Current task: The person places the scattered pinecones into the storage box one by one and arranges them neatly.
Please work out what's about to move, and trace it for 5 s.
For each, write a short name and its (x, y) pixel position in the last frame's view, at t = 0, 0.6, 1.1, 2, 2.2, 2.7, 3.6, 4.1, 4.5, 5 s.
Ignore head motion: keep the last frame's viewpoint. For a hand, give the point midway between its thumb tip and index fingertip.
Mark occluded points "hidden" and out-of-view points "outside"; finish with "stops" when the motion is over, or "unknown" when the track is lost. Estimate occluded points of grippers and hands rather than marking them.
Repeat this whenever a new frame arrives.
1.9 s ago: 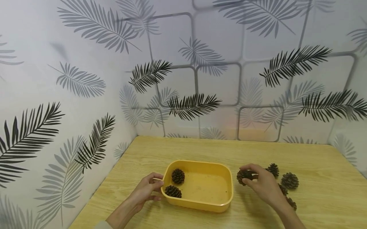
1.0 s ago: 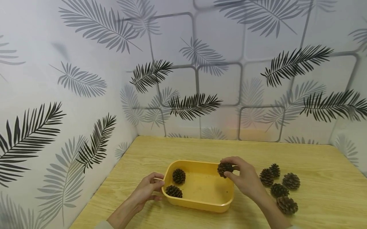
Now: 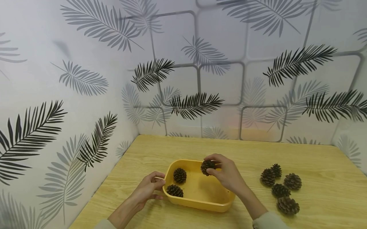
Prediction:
brown pinecone: (209, 167) (200, 168) (197, 170) (194, 175) stops
right hand: (204, 161) (197, 162) (193, 164) (191, 169) (192, 168) (193, 167) (195, 168) (199, 168) (203, 168) (209, 169)

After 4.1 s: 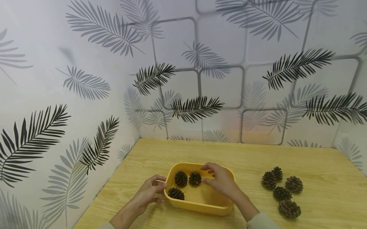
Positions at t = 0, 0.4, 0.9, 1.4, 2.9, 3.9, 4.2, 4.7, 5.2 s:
right hand: (200, 171) (204, 171) (210, 172) (215, 172) (240, 179) (266, 180) (275, 180) (282, 185) (282, 190)

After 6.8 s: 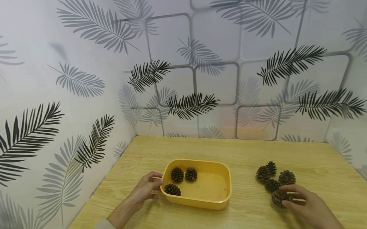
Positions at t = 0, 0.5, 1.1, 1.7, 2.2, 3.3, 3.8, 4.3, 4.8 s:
large brown pinecone: (281, 198) (274, 191) (262, 186) (250, 179) (238, 175) (218, 178) (208, 179) (201, 181) (194, 185)
right hand: (272, 187) (266, 182) (254, 177) (244, 171) (233, 167) (213, 170) (204, 172) (197, 174) (191, 178)

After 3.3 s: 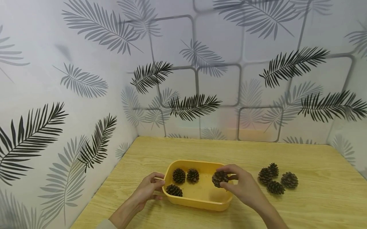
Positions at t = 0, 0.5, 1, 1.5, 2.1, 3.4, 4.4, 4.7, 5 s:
large brown pinecone: (220, 179) (210, 180) (203, 182) (196, 187) (193, 190) (191, 194) stops
right hand: (216, 171) (206, 173) (199, 175) (193, 179) (188, 183) (191, 182) (199, 179) (204, 178) (210, 176)

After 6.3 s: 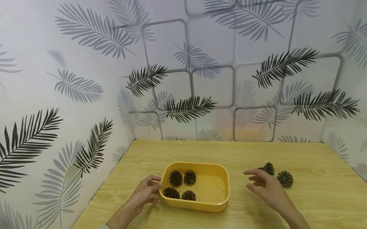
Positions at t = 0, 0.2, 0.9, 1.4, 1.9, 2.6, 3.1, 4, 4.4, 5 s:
small dark pinecone: (271, 186) (271, 186) (271, 186) (271, 186) (271, 186) (271, 186) (272, 186) (264, 178) (255, 176) (245, 174)
right hand: (240, 173) (245, 172) (260, 171) (265, 173) (265, 175) (263, 178) (264, 178) (254, 170) (249, 168) (240, 165)

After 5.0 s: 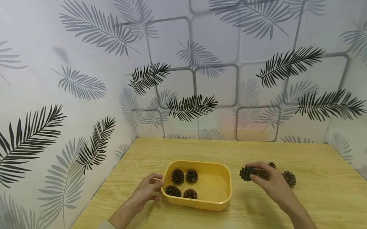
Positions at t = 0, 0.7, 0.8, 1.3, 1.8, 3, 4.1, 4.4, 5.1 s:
small dark pinecone: (248, 174) (237, 172) (235, 172) (229, 171) (222, 171) (210, 170) (202, 177) stops
right hand: (242, 165) (232, 164) (231, 164) (225, 162) (218, 163) (205, 164) (203, 167) stops

